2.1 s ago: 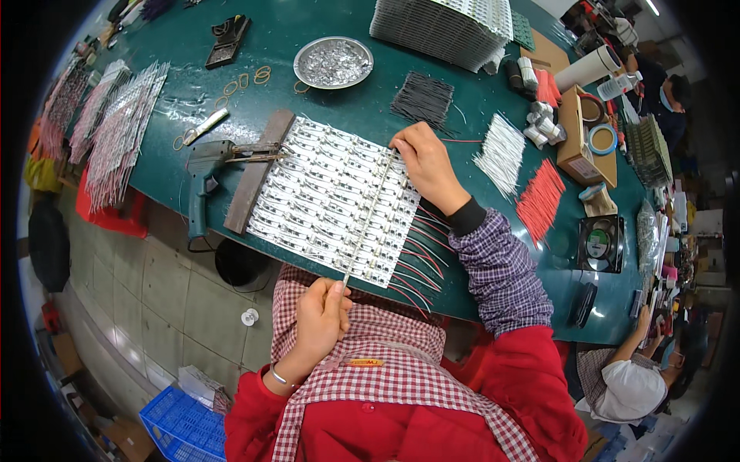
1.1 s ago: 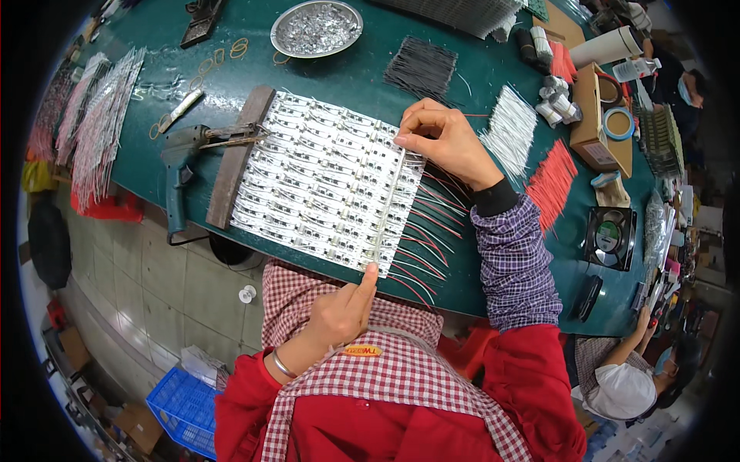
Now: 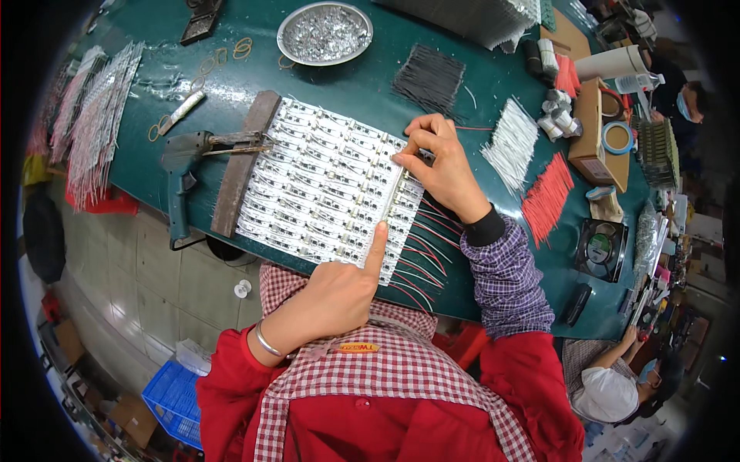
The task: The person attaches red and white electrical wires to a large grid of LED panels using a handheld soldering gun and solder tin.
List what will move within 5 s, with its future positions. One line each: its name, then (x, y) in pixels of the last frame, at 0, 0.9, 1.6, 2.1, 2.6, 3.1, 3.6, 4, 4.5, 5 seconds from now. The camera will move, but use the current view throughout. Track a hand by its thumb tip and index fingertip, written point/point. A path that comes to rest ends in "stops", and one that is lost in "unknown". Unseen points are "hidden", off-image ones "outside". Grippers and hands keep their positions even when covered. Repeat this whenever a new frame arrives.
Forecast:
dark green soldering gun: (187, 151) (187, 151) (193, 155) (120, 193) (138, 249) (105, 255) (237, 195) (318, 190) (342, 186) (335, 189)
long thin white strip: (388, 209) (268, 161) (288, 146) stops
small bunch of black wires: hidden hidden hidden hidden (418, 78) (428, 80) (408, 118) (410, 147) stops
left hand: (357, 291)/(373, 222) (270, 244)/(263, 227) (182, 201)/(168, 190) (148, 248)/(147, 207) (180, 299)/(179, 251) (168, 293)/(151, 247) (282, 261)/(264, 213) (328, 243)/(318, 220) (343, 236)/(335, 221) (341, 242)/(332, 229)
right hand: (396, 162)/(408, 156) (432, 96)/(433, 84) (425, 95)/(428, 89) (434, 82)/(433, 75) (432, 93)/(431, 90) (444, 98)/(437, 88) (425, 150)/(421, 140) (429, 163)/(419, 149) (434, 171)/(418, 153) (431, 170)/(417, 153)

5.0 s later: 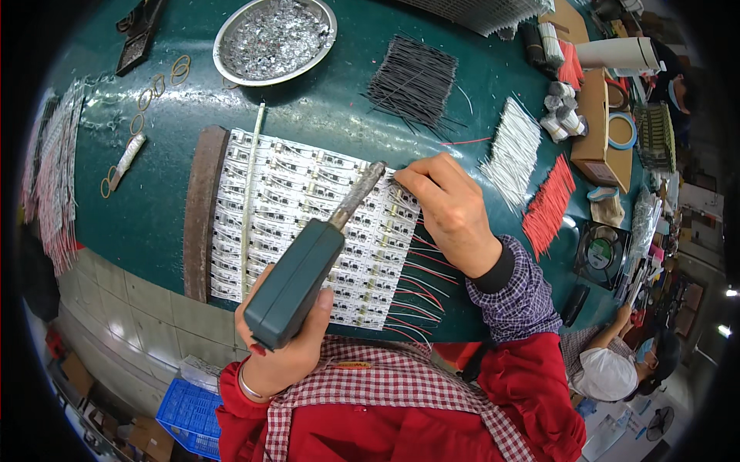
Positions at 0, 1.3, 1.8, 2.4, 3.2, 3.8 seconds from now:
dark green soldering gun: (310, 251) (314, 265) (298, 275) (307, 281) (295, 289) (302, 294)
small bunch of black wires: (393, 173) (389, 190) (389, 188) (385, 205) (385, 204) (384, 217)
left hand: (326, 297)/(315, 282) (322, 309)/(313, 294) (314, 317)/(299, 296) (315, 322)/(307, 306) (310, 329)/(296, 308) (314, 333)/(302, 315)
right hand: (422, 194)/(404, 178) (414, 209)/(401, 190) (416, 209)/(402, 191) (415, 220)/(398, 206) (410, 222)/(397, 207) (410, 229)/(396, 217)

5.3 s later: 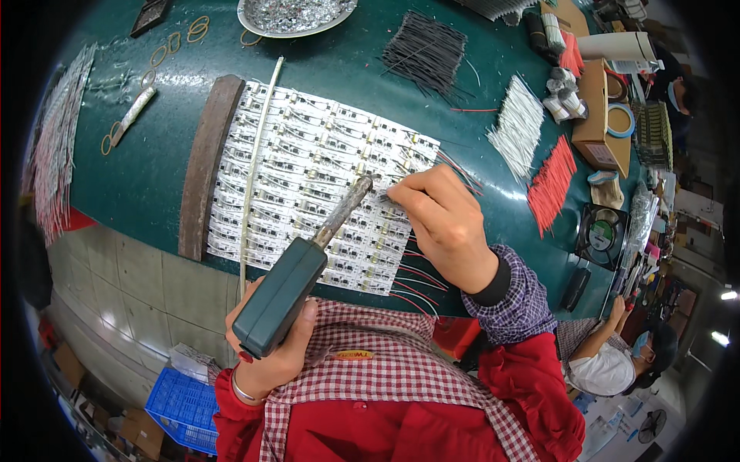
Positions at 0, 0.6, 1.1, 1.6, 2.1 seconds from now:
dark green soldering gun: (295, 268) (308, 272) (293, 279) (300, 286) (306, 286)
small bunch of black wires: (387, 194) (386, 194) (385, 192) (383, 206) (385, 209)
left hand: (307, 308)/(298, 291) (313, 311)/(307, 295) (307, 318)/(298, 302) (309, 324)/(299, 305) (314, 325)/(303, 305)
right hand: (414, 208)/(400, 191) (409, 214)/(398, 193) (411, 215)/(398, 194) (412, 224)/(394, 207) (408, 228)/(395, 209)

